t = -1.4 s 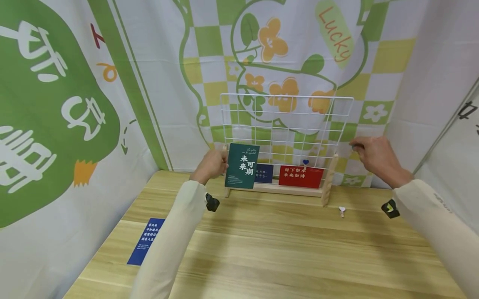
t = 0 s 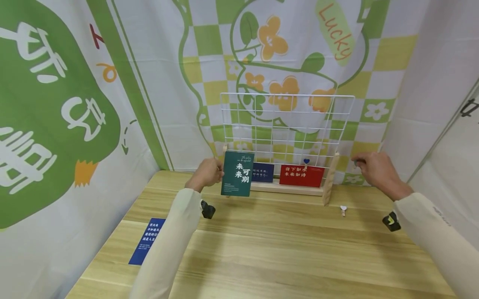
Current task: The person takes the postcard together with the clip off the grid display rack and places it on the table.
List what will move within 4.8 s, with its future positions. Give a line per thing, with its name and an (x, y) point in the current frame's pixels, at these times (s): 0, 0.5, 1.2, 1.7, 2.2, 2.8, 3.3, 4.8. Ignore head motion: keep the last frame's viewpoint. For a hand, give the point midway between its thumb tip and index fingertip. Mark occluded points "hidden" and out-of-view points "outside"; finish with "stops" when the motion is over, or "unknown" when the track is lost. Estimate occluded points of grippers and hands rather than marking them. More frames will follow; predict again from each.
green postcard: (237, 174) (236, 177) (234, 182) (231, 185) (230, 187) (227, 189) (226, 192) (223, 197)
teal heart clip: (354, 164) (353, 168) (352, 176) (353, 183) (353, 187) (353, 189) (354, 192) (357, 206)
left hand: (216, 175) (213, 177) (211, 182) (208, 185) (206, 187) (205, 189) (202, 192) (203, 196)
right hand: (345, 161) (344, 163) (343, 170) (344, 177) (343, 180) (344, 183) (344, 186) (346, 199)

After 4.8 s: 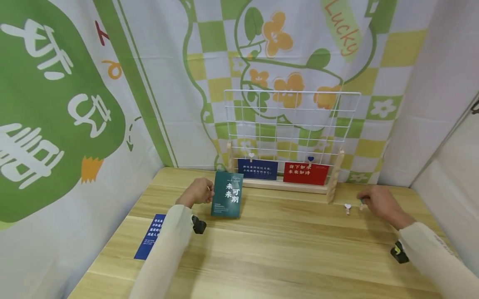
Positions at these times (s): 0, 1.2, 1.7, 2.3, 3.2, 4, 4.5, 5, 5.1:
green postcard: (227, 194) (224, 202) (222, 205) (219, 209) (214, 215) (211, 219) (209, 221) stops
teal heart clip: (362, 205) (359, 210) (359, 212) (358, 212) stops
left hand: (206, 193) (202, 200) (200, 203) (198, 207) (194, 213) (191, 217) (190, 219) (187, 221) (186, 222)
right hand: (351, 197) (347, 204) (347, 205) stops

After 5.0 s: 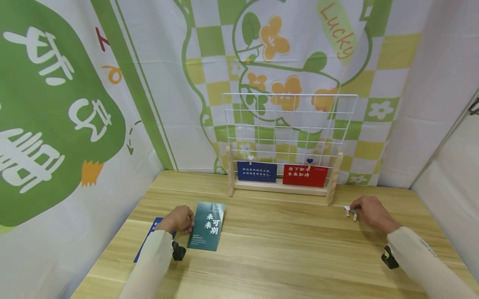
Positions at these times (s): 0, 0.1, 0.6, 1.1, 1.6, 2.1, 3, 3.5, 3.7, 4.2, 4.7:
green postcard: (207, 226) (207, 226) (205, 228) (203, 230) (200, 234) (197, 237) (193, 242) (192, 243) stops
left hand: (187, 224) (186, 225) (185, 226) (183, 228) (180, 232) (178, 234) (173, 238) (172, 238) (172, 238) stops

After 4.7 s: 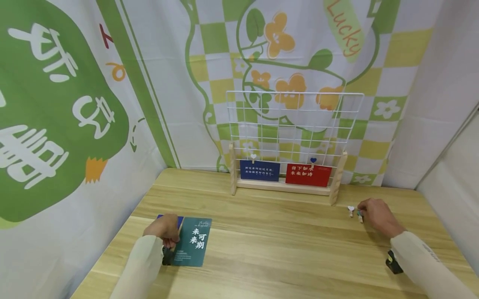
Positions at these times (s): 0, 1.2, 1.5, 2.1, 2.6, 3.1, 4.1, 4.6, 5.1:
left hand: (172, 239) (168, 240) (175, 230) (186, 221) (195, 216) (201, 212) (212, 205) (216, 202) (221, 198)
right hand: (349, 209) (348, 205) (346, 200) (339, 194) (335, 193) (329, 192) (308, 186) (298, 184) (288, 181)

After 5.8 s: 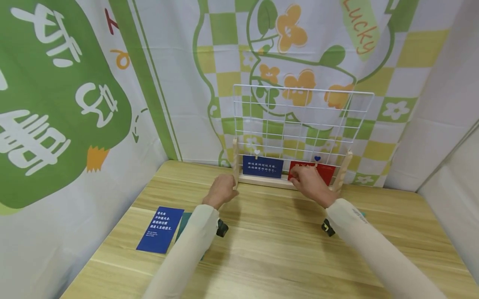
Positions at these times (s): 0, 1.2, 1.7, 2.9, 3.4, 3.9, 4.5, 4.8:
dark blue postcard with two lines of text: (263, 167) (263, 167) (263, 167) (263, 167) (263, 167) (255, 166) (255, 165) (253, 162)
left hand: (229, 191) (235, 181) (237, 180) (241, 170) (241, 167) stops
right hand: (282, 177) (273, 174) (270, 172) (257, 165) (254, 160) (250, 155) stops

